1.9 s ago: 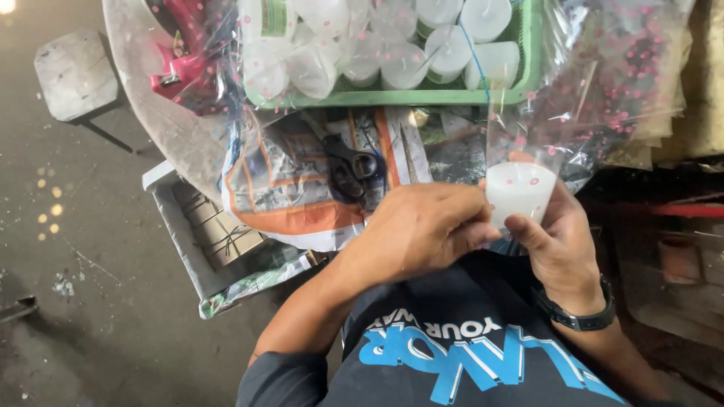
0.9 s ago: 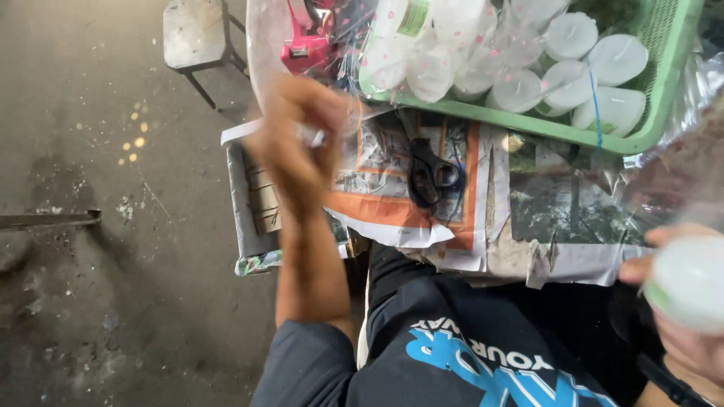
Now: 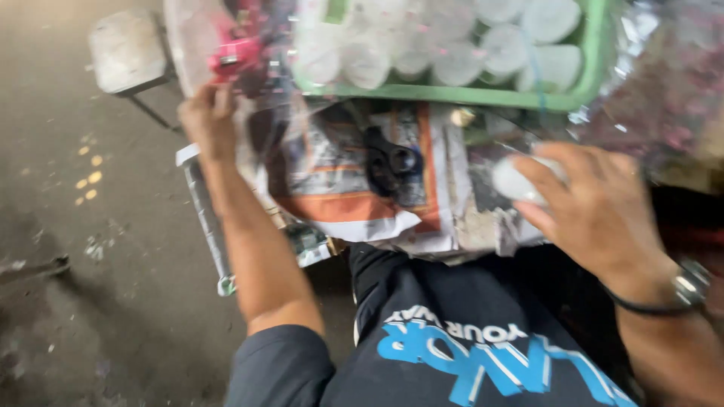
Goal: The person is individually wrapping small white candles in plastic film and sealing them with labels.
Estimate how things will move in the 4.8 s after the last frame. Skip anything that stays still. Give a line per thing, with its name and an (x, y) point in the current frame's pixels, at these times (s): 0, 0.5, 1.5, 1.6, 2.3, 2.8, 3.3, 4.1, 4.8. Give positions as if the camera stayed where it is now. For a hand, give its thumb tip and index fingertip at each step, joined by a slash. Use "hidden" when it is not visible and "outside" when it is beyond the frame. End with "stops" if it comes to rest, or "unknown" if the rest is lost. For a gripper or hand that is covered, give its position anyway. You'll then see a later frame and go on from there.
small white candle: (525, 179) (521, 169) (528, 165) (528, 165) (526, 168) (530, 172) (516, 182) (504, 178) (493, 192)
pink-dotted clear film wrapper: (520, 167) (534, 171) (531, 170) (531, 171) (528, 169) (533, 172) (520, 177) (507, 178) (496, 190)
left hand: (228, 83)/(234, 87) (440, 197)/(457, 198) (525, 190)/(539, 181) (527, 192)/(539, 179) (540, 190)/(537, 165) (538, 177)/(540, 173) (528, 155)/(521, 155) (434, 168)/(424, 143) (211, 34)/(216, 64)
right hand: (526, 206)/(524, 161) (514, 198)/(574, 134) (522, 179)/(540, 173) (522, 177)/(538, 177) (523, 181)/(529, 184) (509, 192)/(534, 147) (510, 194)/(523, 171) (496, 200)/(521, 151) (485, 210)/(522, 154)

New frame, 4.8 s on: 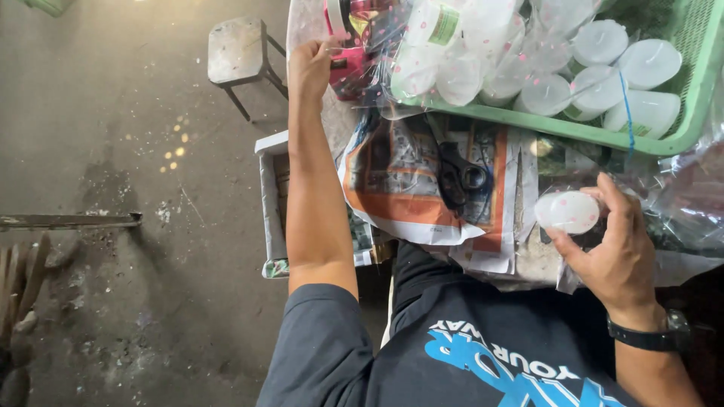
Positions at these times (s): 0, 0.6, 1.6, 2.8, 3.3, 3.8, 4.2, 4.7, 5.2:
small white candle: (568, 213) (573, 206) (622, 207) (623, 202) (614, 205) (598, 201) (599, 203) outside outside
pink-dotted clear film wrapper: (571, 211) (576, 206) (624, 205) (626, 199) (617, 200) (601, 197) (600, 201) outside outside
left hand: (333, 36)/(331, 61) (331, 90)/(333, 91) (579, 225)/(592, 226) (606, 216)/(608, 208) (613, 194)/(609, 193) (585, 173)/(588, 165) (573, 275)/(579, 206) (704, 158)/outside outside
right hand: (555, 231)/(607, 179) (561, 227)/(601, 178) (551, 241)/(610, 171) (572, 218)/(597, 187) (572, 218)/(596, 202) (572, 217)/(603, 187) (566, 221)/(606, 176) (691, 275)/(694, 212) outside/(719, 296)

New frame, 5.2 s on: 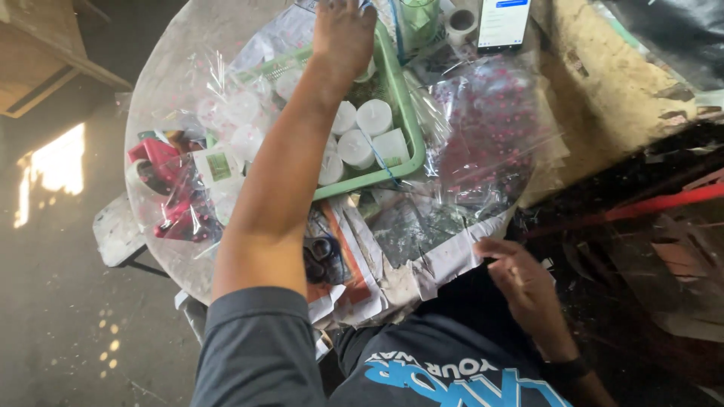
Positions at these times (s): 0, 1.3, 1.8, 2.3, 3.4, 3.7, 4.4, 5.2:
small white candle: (362, 66) (345, 67) stops
small white candle: (374, 118) (386, 247) stops
pink-dotted clear film wrapper: (362, 66) (345, 67) stops
large pink-dotted clear film sheet: (486, 124) (490, 125) (481, 123) (486, 122) (478, 116) (468, 120) (452, 130) (441, 135)
left hand: (356, 44)/(366, 20) (380, 266)/(387, 235) (383, 261)/(387, 231) (387, 259)/(390, 227) (440, 186)/(420, 165) (478, 102)/(462, 110) (423, 101)/(418, 110) (343, 98)/(326, 111)
right hand: (493, 265)/(480, 245) (546, 106)/(551, 108) (538, 110)/(549, 105) (531, 111)/(536, 111) (507, 78)/(527, 77) (485, 104)/(499, 100) (460, 106)/(459, 87) (499, 80)/(528, 58)

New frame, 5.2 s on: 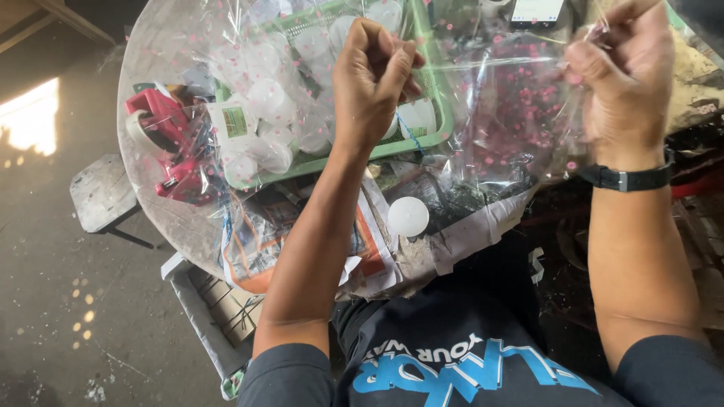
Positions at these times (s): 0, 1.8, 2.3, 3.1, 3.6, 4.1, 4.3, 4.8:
black-handled scissors: hidden (306, 218) (297, 225) (357, 270) (372, 278) (377, 268) (380, 266) (383, 265)
large pink-dotted clear film sheet: (503, 96) hidden hidden (479, 173) (481, 197) stops
left hand: (408, 44)/(387, 57) (328, 241)/(321, 230) (320, 242)/(295, 237) (356, 309)/(361, 275) (364, 326)/(368, 270) (359, 312)/(367, 258) (361, 309)/(372, 257) (363, 305)/(373, 257)

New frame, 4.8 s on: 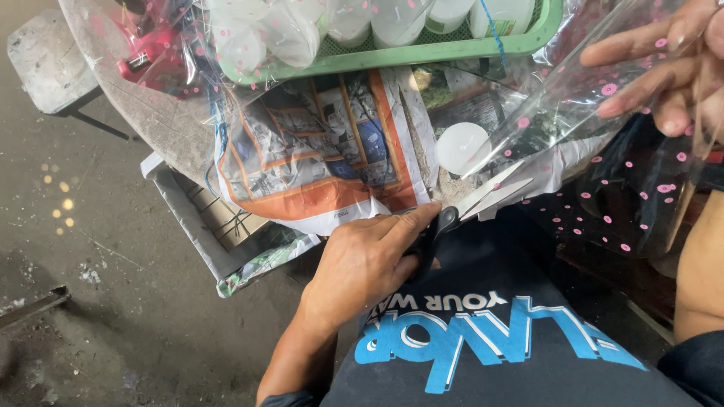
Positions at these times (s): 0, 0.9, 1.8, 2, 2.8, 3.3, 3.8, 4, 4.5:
black-handled scissors: (449, 217) (459, 210) (477, 205) (477, 204) (481, 202) (483, 196) (488, 189) (493, 185) (494, 178)
large pink-dotted clear film sheet: (594, 147) (591, 152) (600, 147) (599, 142) (596, 145) (592, 145) (587, 146) (584, 150) (583, 164)
left hand: (408, 257)/(432, 203) (413, 243)/(442, 196) (446, 248)/(472, 203) (439, 239)/(471, 203) (440, 235)/(475, 200) (451, 241)/(479, 196) (460, 236)/(484, 192) (458, 234)/(489, 188) (430, 225)/(487, 183)
right hand: (722, 14)/(662, 43) (690, 35)/(643, 61) (663, 46)/(626, 72) (660, 45)/(622, 71) (641, 54)/(616, 82) (626, 61)/(604, 85) (607, 73)/(576, 89) (599, 73)/(569, 95) (581, 81)/(554, 105)

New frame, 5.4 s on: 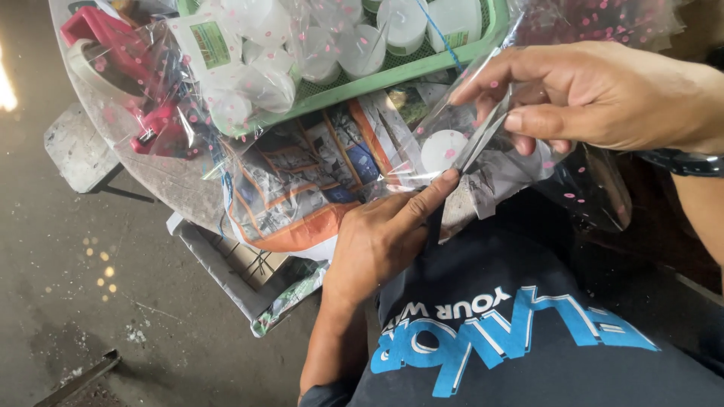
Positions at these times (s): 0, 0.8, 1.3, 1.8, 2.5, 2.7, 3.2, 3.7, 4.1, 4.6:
black-handled scissors: (456, 175) (447, 177) (450, 174) (449, 168) (447, 162) (434, 157) (296, 189) (321, 174) stops
large pink-dotted clear film sheet: (537, 153) (538, 158) (545, 158) (549, 155) (547, 156) (555, 159) (540, 94) outside stops
small pink-dotted clear film piece: hidden hidden hidden hidden hidden (414, 116) (436, 111) (491, 120) (512, 244) (469, 258)
left hand: (413, 210)/(446, 180) (401, 213)/(437, 177) (411, 205)/(442, 173) (416, 203)/(442, 166) (406, 196)/(440, 160) (397, 202)/(420, 151) (290, 234)/(286, 207) (369, 202)/(334, 122) (444, 240)/(447, 117) (371, 257)/(364, 258)
right hand: (508, 120)/(454, 108) (505, 131)/(447, 114) (499, 131)/(443, 124) (502, 134)/(434, 124) (485, 144)/(424, 127) (486, 135)/(425, 96) (567, 70)/(533, 21) (552, 106)/(513, 98) (486, 227)/(410, 204) (518, 158)/(515, 125)

